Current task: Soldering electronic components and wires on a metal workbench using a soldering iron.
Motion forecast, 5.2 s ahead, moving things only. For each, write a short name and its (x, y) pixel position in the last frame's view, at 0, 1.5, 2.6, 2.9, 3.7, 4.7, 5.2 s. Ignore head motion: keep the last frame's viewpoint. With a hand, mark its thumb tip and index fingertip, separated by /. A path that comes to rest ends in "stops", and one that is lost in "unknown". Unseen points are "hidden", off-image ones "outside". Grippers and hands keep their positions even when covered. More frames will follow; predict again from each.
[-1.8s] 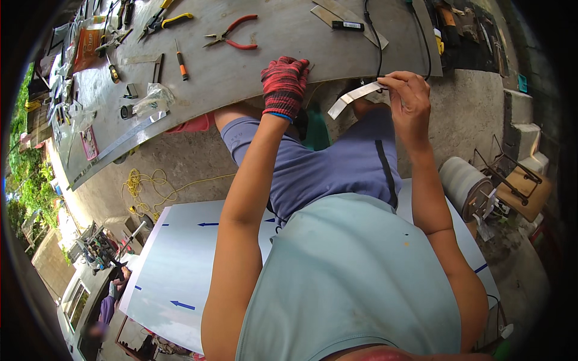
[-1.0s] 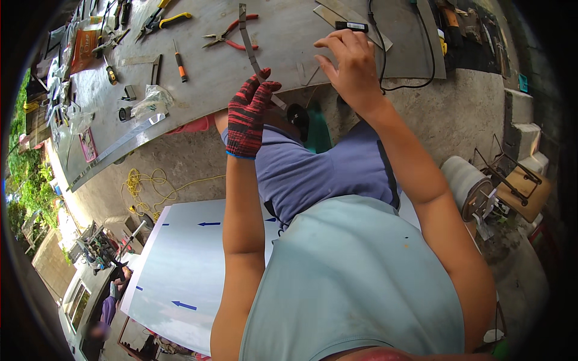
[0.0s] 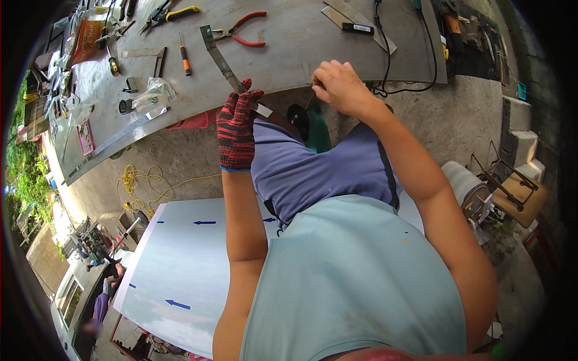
long curved metal strip: (226, 70) (264, 75) (331, 47) (339, 40) (309, 36) stops
left hand: (242, 95)/(247, 82) (280, 84)/(291, 80) (305, 73)/(309, 61) (304, 80)/(299, 71) (306, 80)/(299, 75) (302, 83)/(299, 73) (306, 84)/(304, 75)
right hand: (315, 86)/(317, 80) (315, 102)/(313, 93) (339, 94)/(344, 89) (336, 72)/(340, 71) (311, 68)/(315, 65) stops

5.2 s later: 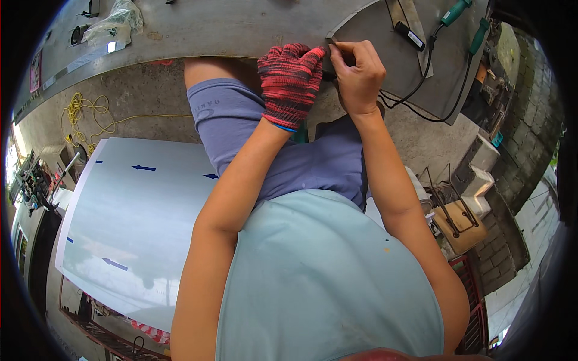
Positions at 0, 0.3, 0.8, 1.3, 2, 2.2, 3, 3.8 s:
long curved metal strip: (350, 15) (349, 16) (348, 18) (349, 17) (352, 16) (353, 16) (352, 15) (330, 30)
left hand: (317, 62)/(320, 52) (317, 63)/(321, 52) (315, 62)/(320, 51) (311, 63)/(330, 42) (310, 71)/(334, 45) (311, 71)/(334, 44) (309, 68)/(330, 46) (313, 58)/(330, 41)

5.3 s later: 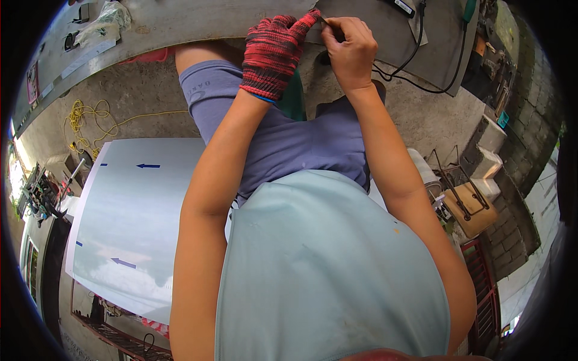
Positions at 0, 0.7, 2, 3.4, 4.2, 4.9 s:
long curved metal strip: (317, 4) (319, 1) outside (313, 6) (314, 6) outside
left hand: (299, 33)/(317, 14) (299, 34)/(317, 14) (301, 40)/(321, 17) (300, 30)/(317, 13) (299, 32)/(317, 13) (299, 46)/(323, 22)

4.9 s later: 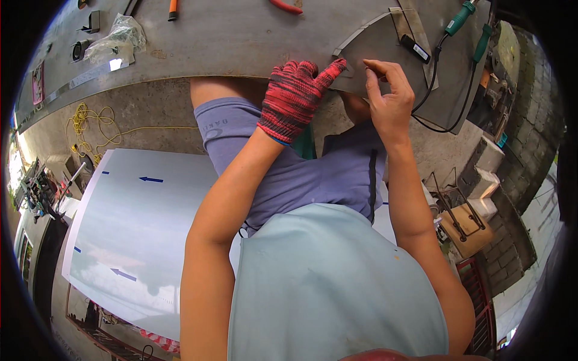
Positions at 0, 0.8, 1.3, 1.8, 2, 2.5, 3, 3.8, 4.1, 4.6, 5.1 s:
long curved metal strip: (360, 29) (361, 30) (361, 29) (360, 27) (361, 28) (333, 48) (332, 46) (335, 43) (340, 39) (361, 28) (362, 28)
left hand: (316, 85)/(342, 64) (317, 83)/(342, 63) (320, 86)/(339, 64) (320, 85)/(340, 62) (320, 84)/(342, 62) (316, 75)/(338, 58) (319, 72)/(336, 56) (316, 71)/(337, 56) (318, 71)/(340, 55) (319, 83)/(343, 60) (319, 83)/(344, 60)
right hand: (371, 72)/(369, 62) (347, 71)/(349, 65) (345, 71)/(349, 64) (346, 71)/(349, 63) (345, 71)/(348, 63) (352, 76)/(355, 67) (343, 68)/(345, 64) (344, 68)/(345, 64) (342, 68)/(345, 63) (349, 71)/(351, 67) (348, 72)/(351, 67)

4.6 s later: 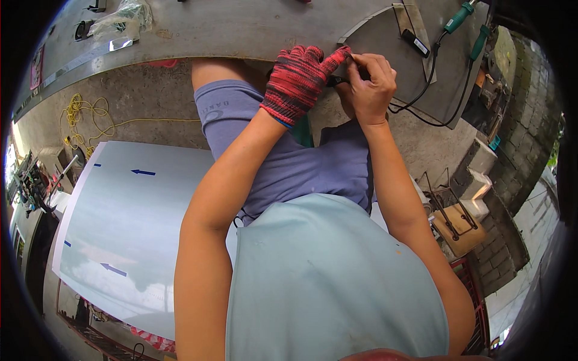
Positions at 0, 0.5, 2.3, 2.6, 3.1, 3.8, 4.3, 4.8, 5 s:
long curved metal strip: (364, 21) (364, 21) (338, 33) (340, 31) (343, 29) (362, 22) stops

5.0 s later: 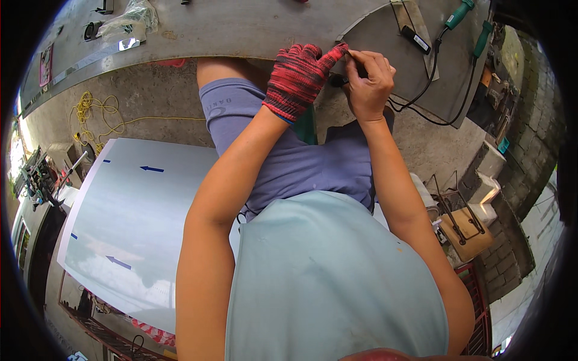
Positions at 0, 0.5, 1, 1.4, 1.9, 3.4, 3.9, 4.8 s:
long curved metal strip: (360, 19) (358, 16) (339, 26) (348, 24) (357, 19) (360, 22) stops
left hand: (324, 67)/(345, 48) (314, 65)/(339, 48) (312, 63)/(336, 46) (318, 62)/(341, 45) (313, 69)/(336, 49) (315, 73)/(336, 54) stops
right hand: (349, 59)/(351, 52) (400, 66)/(401, 56) (404, 71)/(402, 61) (395, 69)/(392, 59) (390, 43)/(385, 34) outside outside outside

